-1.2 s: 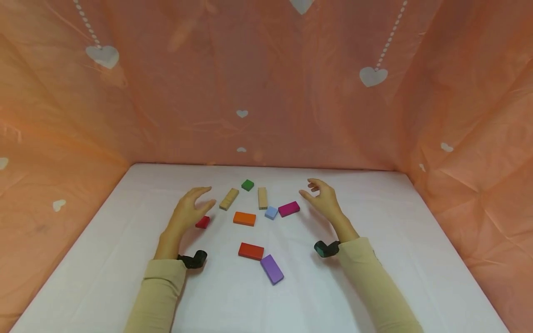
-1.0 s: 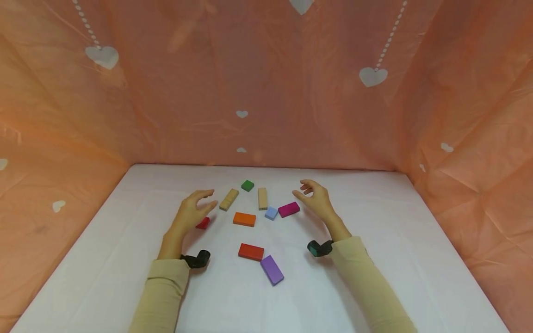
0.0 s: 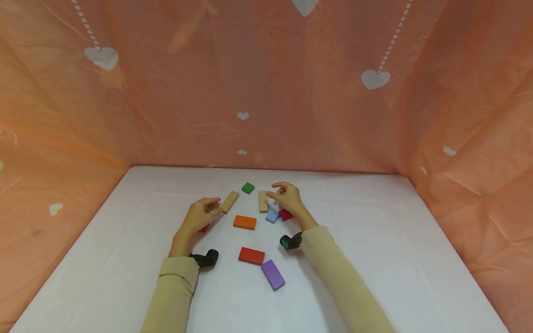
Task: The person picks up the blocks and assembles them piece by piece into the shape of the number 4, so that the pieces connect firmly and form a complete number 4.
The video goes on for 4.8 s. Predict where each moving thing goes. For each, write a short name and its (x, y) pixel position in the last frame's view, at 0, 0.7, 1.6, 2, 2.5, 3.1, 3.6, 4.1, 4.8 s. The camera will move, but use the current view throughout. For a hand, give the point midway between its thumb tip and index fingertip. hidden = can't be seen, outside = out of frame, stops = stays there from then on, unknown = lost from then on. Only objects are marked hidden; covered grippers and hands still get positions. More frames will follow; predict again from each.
left hand: (217, 205) (220, 205) (221, 208) (223, 208) (225, 210) (228, 210) stops
right hand: (266, 190) (252, 190) (248, 191) stops

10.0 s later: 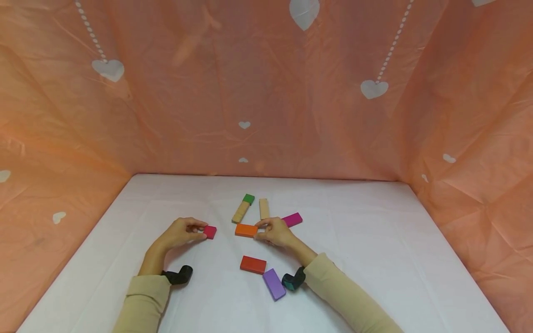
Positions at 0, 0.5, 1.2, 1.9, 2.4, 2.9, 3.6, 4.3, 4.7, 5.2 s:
small crimson square block: (210, 232) (215, 231) (220, 231) (225, 230) (227, 230) (230, 229) stops
left hand: (203, 233) (208, 233) (213, 231) (219, 229) (221, 229) (224, 228) (226, 228) (226, 227) (230, 226) (236, 228)
right hand: (251, 233) (251, 233) (252, 233) (252, 233) (252, 232) (252, 232) (253, 231) (254, 230) (261, 226) (271, 224)

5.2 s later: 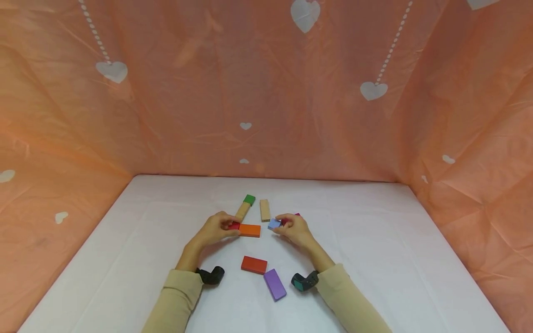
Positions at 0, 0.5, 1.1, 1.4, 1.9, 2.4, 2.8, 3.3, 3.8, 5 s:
small light blue block: (274, 224) (274, 225) (274, 224) (274, 225) (272, 227) (269, 227) (267, 228) stops

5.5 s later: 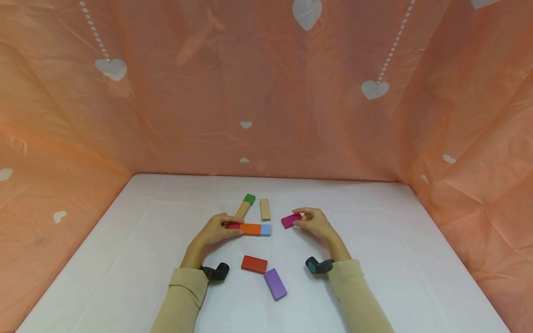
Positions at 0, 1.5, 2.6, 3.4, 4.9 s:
magenta rectangular block: (291, 220) (291, 222) (290, 226) (288, 229) (285, 230)
right hand: (290, 219) (293, 220) (291, 226) (290, 230) (286, 231)

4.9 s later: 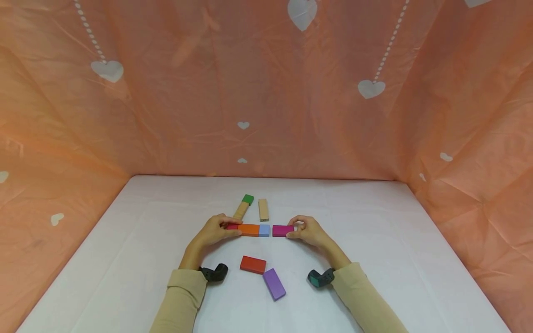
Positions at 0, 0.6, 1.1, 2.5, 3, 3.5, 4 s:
right hand: (285, 231) (283, 232) (281, 233) (274, 214) (269, 209) (265, 205) (262, 203)

